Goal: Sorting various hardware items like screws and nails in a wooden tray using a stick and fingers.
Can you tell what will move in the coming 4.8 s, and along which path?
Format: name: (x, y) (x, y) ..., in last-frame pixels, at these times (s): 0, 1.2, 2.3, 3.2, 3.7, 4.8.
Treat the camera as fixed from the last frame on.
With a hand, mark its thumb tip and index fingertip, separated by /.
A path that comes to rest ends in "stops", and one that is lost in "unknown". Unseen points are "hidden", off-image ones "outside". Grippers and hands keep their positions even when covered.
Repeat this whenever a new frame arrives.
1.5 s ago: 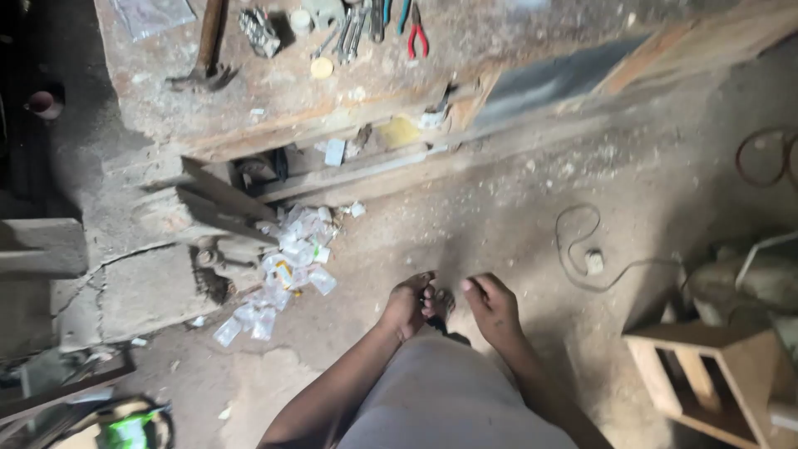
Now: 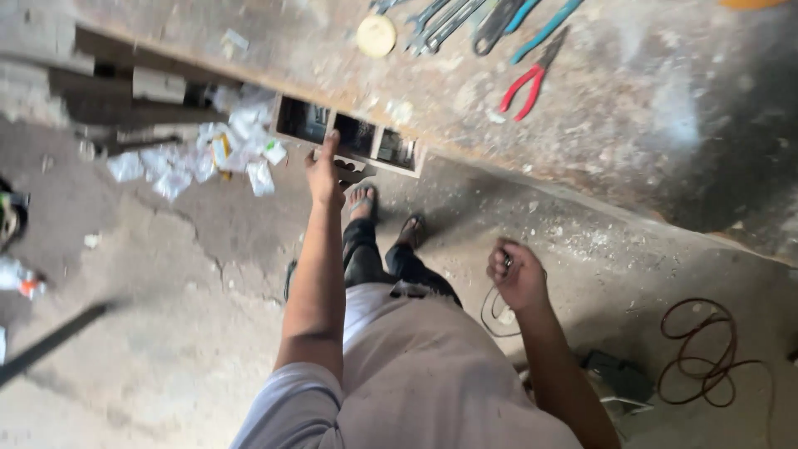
six-compartment wooden tray: (349, 135) (348, 169) (327, 204) (515, 68) stops
left hand: (336, 130)/(318, 151) (333, 229)/(323, 231) (296, 301)/(288, 303) (458, 60)/(467, 5) (494, 112)/(494, 116) (580, 129)/(588, 142)
right hand: (508, 246)/(498, 242) (416, 178)/(429, 188) (414, 260)/(435, 271) (514, 217)/(502, 238) (647, 176)/(642, 194) (649, 125)/(633, 146)

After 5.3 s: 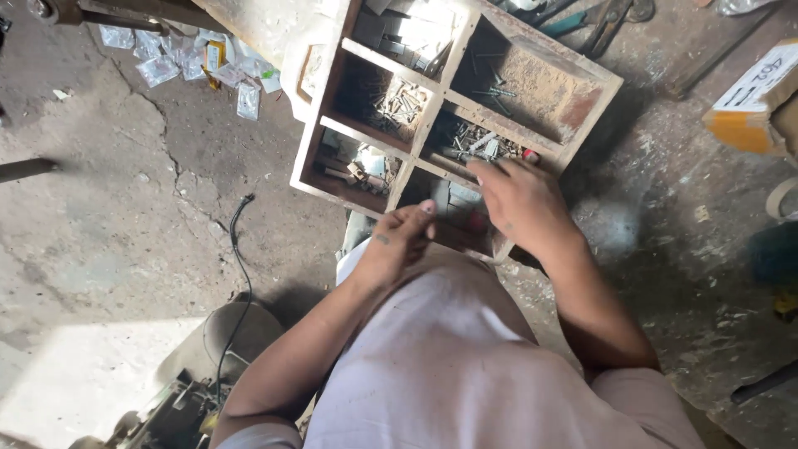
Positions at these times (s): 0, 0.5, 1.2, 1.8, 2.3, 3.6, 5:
long pointed wooden stick: hidden outside outside outside outside (574, 200) (591, 191)
short flat brown strip: hidden hidden hidden (394, 189) (344, 189) stops
left hand: (433, 201)/(436, 237) (345, 226)/(361, 231) (290, 212)/(305, 213) (283, 183)/(297, 190) (289, 175)/(301, 196) (236, 168)/(206, 150) (324, 164)/(312, 165)
right hand: (484, 180)/(471, 168) (361, 187)/(361, 191) (351, 174)/(347, 173) (380, 169)/(366, 142) outside (579, 191)/(569, 222) (587, 171)/(580, 212)

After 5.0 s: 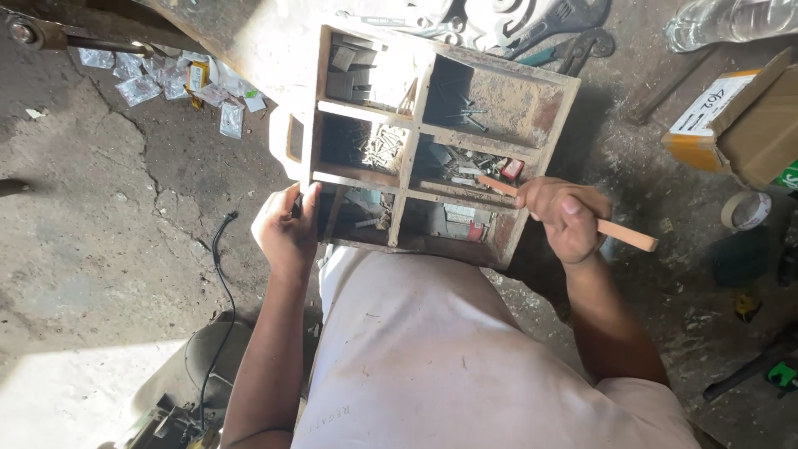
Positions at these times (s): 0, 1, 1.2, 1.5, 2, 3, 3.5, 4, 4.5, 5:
six-compartment wooden tray: (436, 147) (425, 151) (426, 151) (423, 149) (424, 145) (437, 158) (409, 161) (386, 167) (187, 260) (274, 200)
long pointed wooden stick: (567, 213) (468, 265) (515, 255) (459, 234) (467, 244) (603, 204) (517, 207) stops
left hand: (316, 187)/(304, 188) (313, 191)/(303, 197) (313, 189)/(304, 195) (310, 189)/(301, 196) (312, 188)/(301, 196) (294, 126)/(289, 141) (311, 201)/(302, 208) (287, 251)/(290, 253) (181, 342)/(181, 346) (227, 259)/(229, 256)
right hand: (563, 197)/(558, 232) (443, 261)/(454, 277) (500, 237)/(499, 256) (438, 223)/(448, 244) (453, 239)/(454, 254) (607, 202)/(631, 180) (494, 267)/(475, 267) (387, 276)/(389, 259) (240, 289)/(254, 277) (295, 236)/(304, 238)

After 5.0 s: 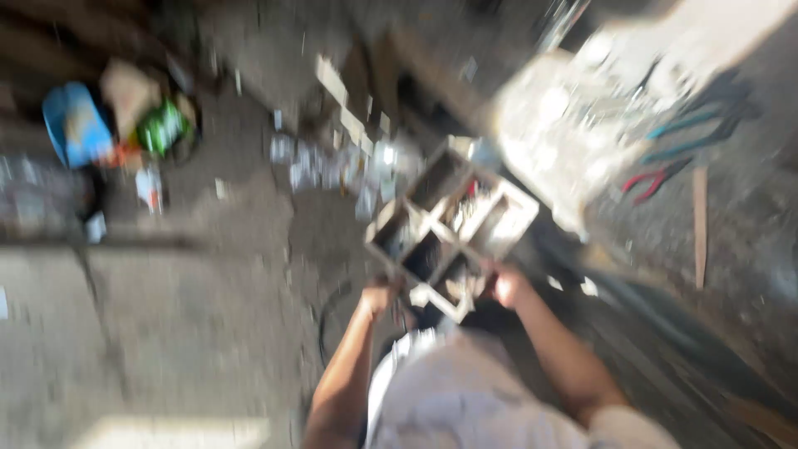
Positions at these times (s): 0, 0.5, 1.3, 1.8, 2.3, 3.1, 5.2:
six-compartment wooden tray: (451, 227) (457, 204) hidden hidden hidden hidden hidden
narrow four-compartment wooden tray: hidden hidden hidden (561, 231) (537, 257) (539, 356) (782, 258)
left hand: (401, 276)/(395, 278) (424, 233)/(424, 231) (496, 163)/(488, 172) (505, 176)/(482, 179) (515, 199)/(495, 200) (524, 327)/(507, 317) (648, 256)/(640, 281)
right hand: (474, 254)/(474, 262) (507, 220)/(500, 214) (557, 231)/(551, 222) (575, 251)/(559, 244) (519, 277)/(513, 284) (473, 443)/outside unknown

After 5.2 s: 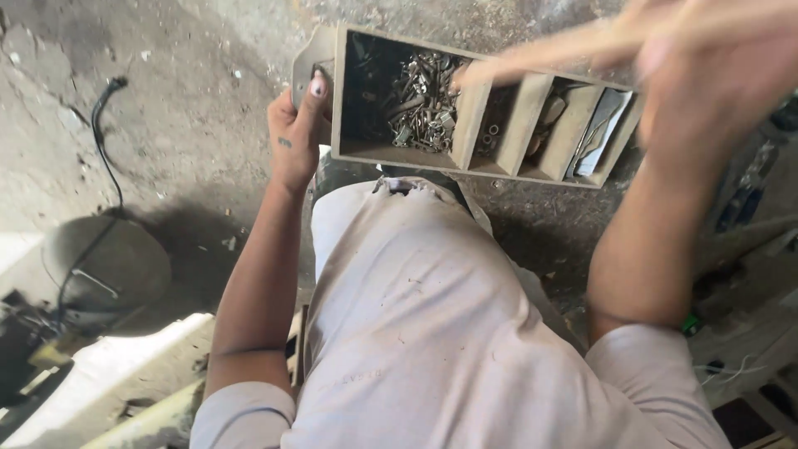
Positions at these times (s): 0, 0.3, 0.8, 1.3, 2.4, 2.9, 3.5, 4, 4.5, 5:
long pointed wooden stick: hidden (495, 145) (473, 204) (469, 162) (627, 197) (596, 10) stops
handful of metal screws: hidden hidden hidden hidden hidden hidden (416, 167) (438, 164) (445, 130) (467, 154)
left hand: (319, 82)/(313, 125) (317, 85)/(309, 123) (319, 86)/(301, 124) (320, 84)/(304, 120) (409, 90)/(411, 96) (434, 107)/(424, 98) (423, 154)/(439, 141) (408, 129)/(473, 121) (442, 128)/(481, 100) (458, 94)/(524, 120)

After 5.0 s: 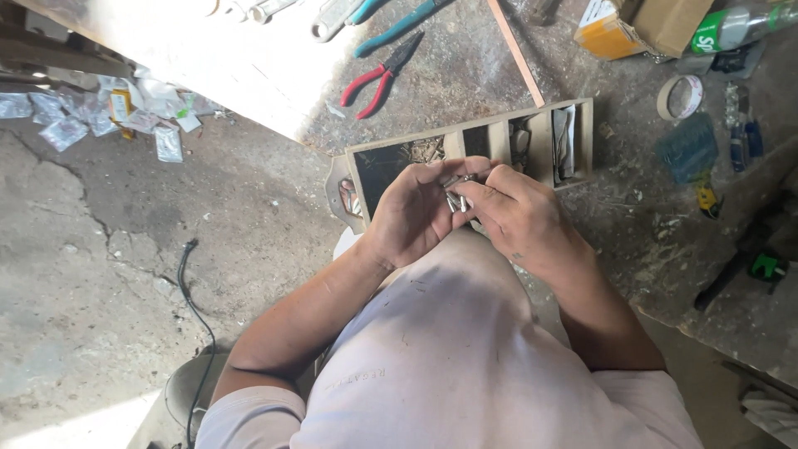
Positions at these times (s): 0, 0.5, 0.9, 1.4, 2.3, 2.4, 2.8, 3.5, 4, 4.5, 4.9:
handful of metal screws: (456, 195) (447, 236) hidden hidden hidden hidden hidden hidden hidden hidden hidden
small metal bolt: hidden hidden (469, 253) (483, 279) (510, 251) (525, 263) (566, 325) (588, 385) (570, 361) (559, 325) (556, 311)
left hand: (433, 161)/(486, 158) (433, 199)/(483, 200) (434, 223)/(463, 217) (466, 300)/(467, 275) (464, 276)/(476, 269) (475, 286)/(487, 274) (537, 324)/(540, 305) (582, 381)/(576, 369) (569, 357)/(561, 357) (561, 327)/(552, 331) (551, 306)/(544, 311)
right hand: (475, 187)/(456, 184) (448, 233)/(446, 228) (467, 254)/(467, 239) (489, 280)/(476, 278) (517, 260)/(493, 243) (529, 271)/(508, 247) (576, 331)/(572, 319) (608, 395)/(601, 387) (587, 363)/(576, 364) (569, 327)/(558, 324) (570, 312)/(561, 308)

